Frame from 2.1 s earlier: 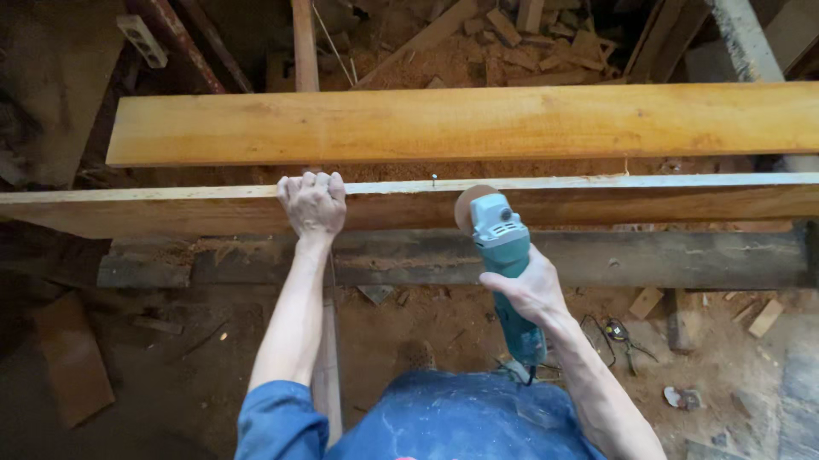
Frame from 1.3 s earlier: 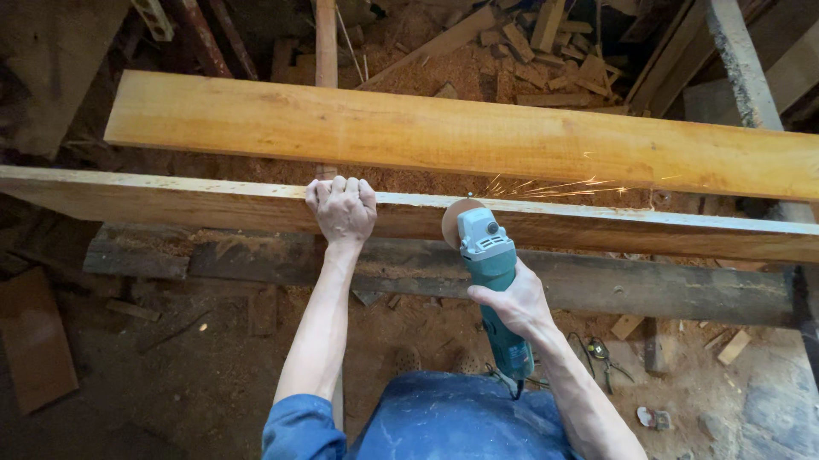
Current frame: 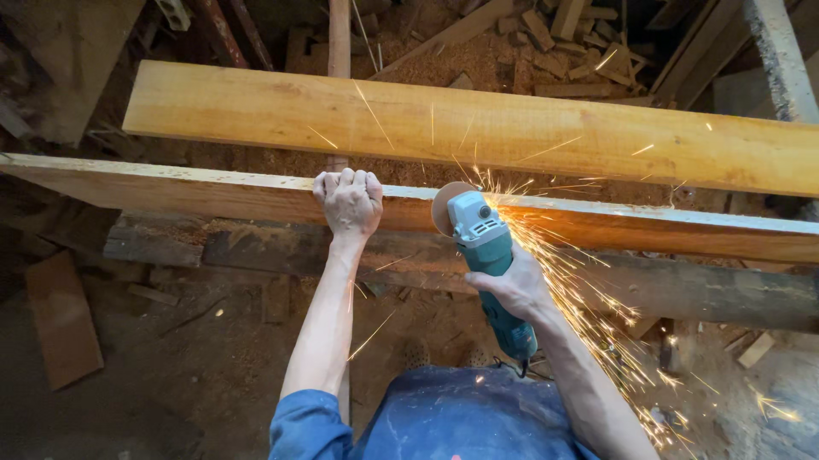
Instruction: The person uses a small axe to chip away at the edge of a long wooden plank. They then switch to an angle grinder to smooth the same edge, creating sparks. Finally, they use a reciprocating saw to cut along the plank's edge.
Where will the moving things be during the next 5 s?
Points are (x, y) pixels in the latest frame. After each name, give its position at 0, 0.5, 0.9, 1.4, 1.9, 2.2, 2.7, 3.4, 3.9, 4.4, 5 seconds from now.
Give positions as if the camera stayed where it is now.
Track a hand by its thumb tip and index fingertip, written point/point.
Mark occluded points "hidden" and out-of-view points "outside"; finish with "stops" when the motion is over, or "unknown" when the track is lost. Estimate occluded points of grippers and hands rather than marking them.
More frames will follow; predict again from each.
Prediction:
teal angle grinder: (491, 264) (495, 268) (533, 263) (514, 262) (524, 259) (529, 257) (525, 258) (565, 271) (562, 271) (516, 243) (577, 311)
left hand: (370, 173)/(366, 183) (372, 176)/(367, 184) (376, 176)/(370, 185) (379, 174)/(372, 184) (382, 175)/(375, 185) (384, 173)/(377, 184) (385, 172)/(377, 181) (366, 163)/(360, 182) (387, 176)/(385, 164) (416, 173)/(408, 162) (414, 185)/(410, 171)
right hand: (470, 278)/(481, 250) (474, 281)/(482, 254) (506, 270)/(526, 249) (490, 271)/(523, 244) (501, 269)/(527, 244) (508, 266)/(542, 238) (502, 265)/(540, 238) (538, 272)/(564, 253) (537, 275)/(553, 261) (488, 248)/(521, 227) (556, 311)/(567, 289)

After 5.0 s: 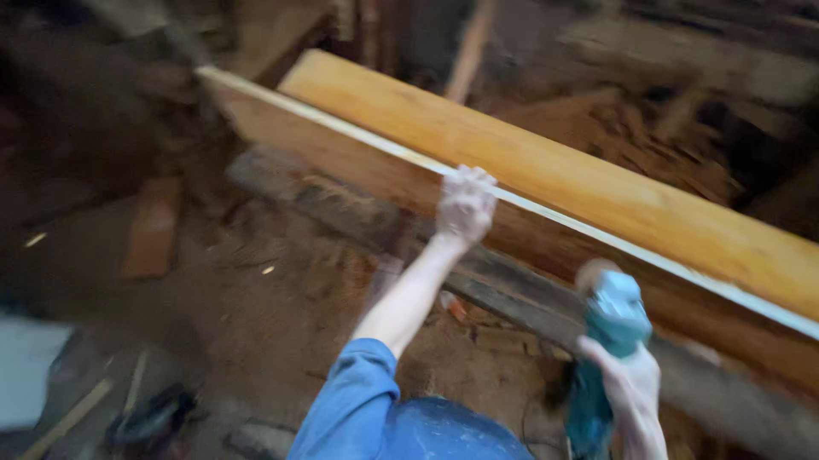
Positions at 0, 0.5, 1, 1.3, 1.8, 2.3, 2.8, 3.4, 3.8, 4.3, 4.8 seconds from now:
teal angle grinder: (607, 351) (548, 386) (470, 377) (391, 339) (213, 235) (221, 192) (256, 221) (230, 195) (209, 177) (198, 171) (186, 165)
left hand: (489, 195)/(490, 182) (385, 306)/(388, 300) (288, 347)/(284, 342) (259, 339)/(256, 334) (176, 307)/(175, 304) (155, 251)/(154, 247) (202, 213)/(204, 210) (206, 176)/(210, 173) (201, 143)/(197, 117) (212, 126)/(213, 106) (210, 123)/(212, 102)
right hand: (587, 344)/(600, 330) (544, 374)/(545, 368) (479, 358)/(466, 355) (402, 320)/(386, 321) (216, 217)/(212, 228) (222, 173)/(228, 178) (254, 209)/(263, 214) (211, 187)/(233, 192) (184, 171)/(219, 163) (171, 166)/(205, 158) (159, 161)/(196, 151)

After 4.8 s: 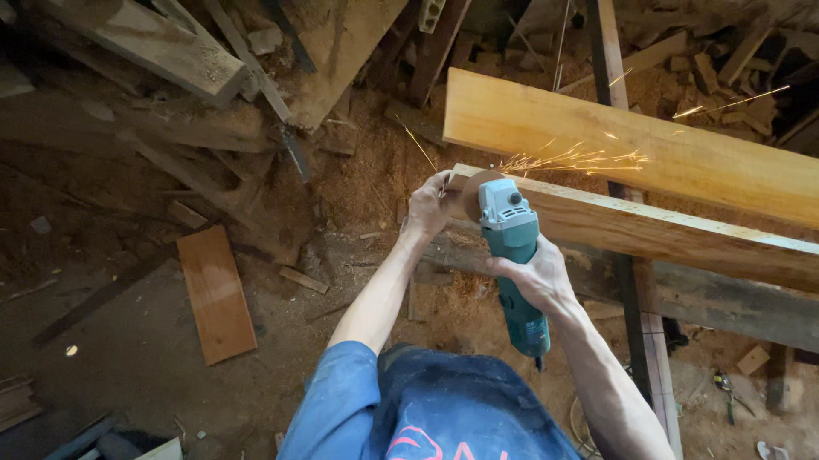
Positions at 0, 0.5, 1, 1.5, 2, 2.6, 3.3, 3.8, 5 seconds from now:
teal angle grinder: (514, 261) (514, 257) (517, 256) (523, 253) (528, 251) (528, 245) (529, 249) (547, 251) (527, 257)
right hand: (491, 264)/(504, 240) (491, 264)/(501, 241) (494, 261)/(502, 249) (502, 259)/(506, 244) (505, 251)/(512, 237) (501, 247)/(528, 226) (501, 250)/(522, 231) (516, 250)/(540, 233) (498, 258)/(522, 239)

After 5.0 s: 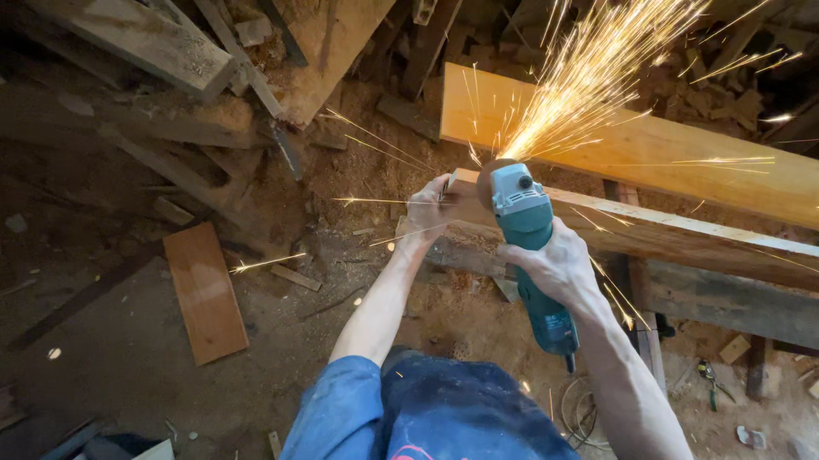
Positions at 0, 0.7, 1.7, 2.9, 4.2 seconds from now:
teal angle grinder: (531, 249) (532, 252) outside outside (692, 385)
left hand: (458, 196)/(453, 172) (454, 199)/(454, 179) outside outside (707, 387)/(694, 380)
right hand: (501, 251)/(524, 230) (507, 253)/(522, 235) outside outside (691, 393)/(690, 388)

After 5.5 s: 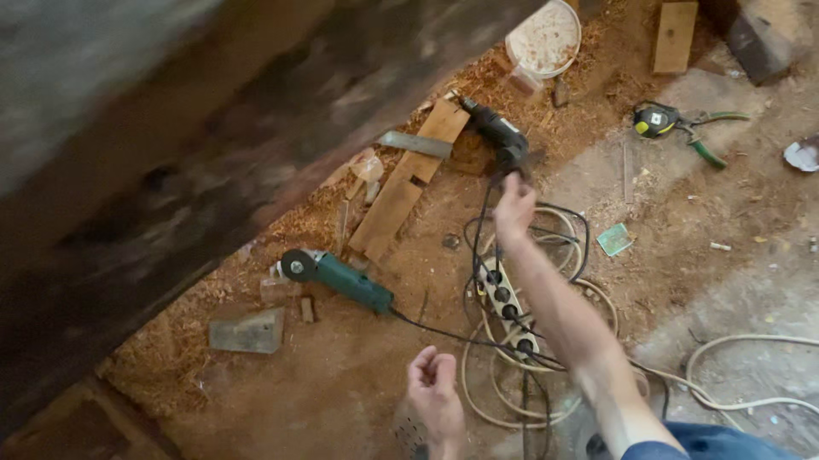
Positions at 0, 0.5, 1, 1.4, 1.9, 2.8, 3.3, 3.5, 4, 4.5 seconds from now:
dark grey corded electric drill: (500, 134) (527, 172) hidden hidden hidden hidden hidden hidden hidden hidden
left hand: (446, 357)/(435, 349) (474, 370)/(462, 361) outside outside outside unknown
right hand: (509, 177)/(515, 183) (529, 182)/(524, 176) outside unknown

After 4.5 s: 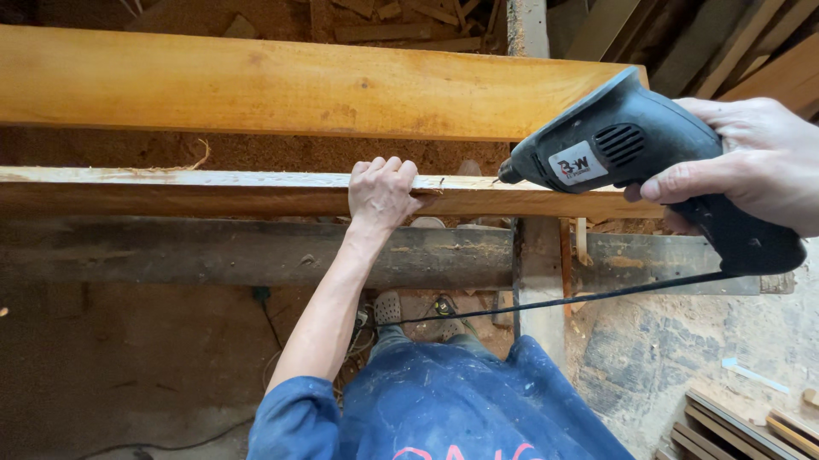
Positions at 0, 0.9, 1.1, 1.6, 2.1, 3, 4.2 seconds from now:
dark grey corded electric drill: (621, 144) (622, 136) (619, 130) (610, 137) (600, 144) (630, 123) (637, 139)
left hand: (440, 194)/(403, 183) (438, 196)/(401, 186) (426, 190)/(403, 185) (416, 197)/(406, 185) (408, 186)/(407, 188) (661, 55)/(643, 64) (647, 50)/(603, 102)
right hand: (652, 194)/(631, 151) (656, 183)/(628, 131) (652, 181)/(635, 125) (658, 185)/(624, 135) (655, 184)/(602, 122) (645, 175)/(645, 153) (647, 195)/(626, 158)

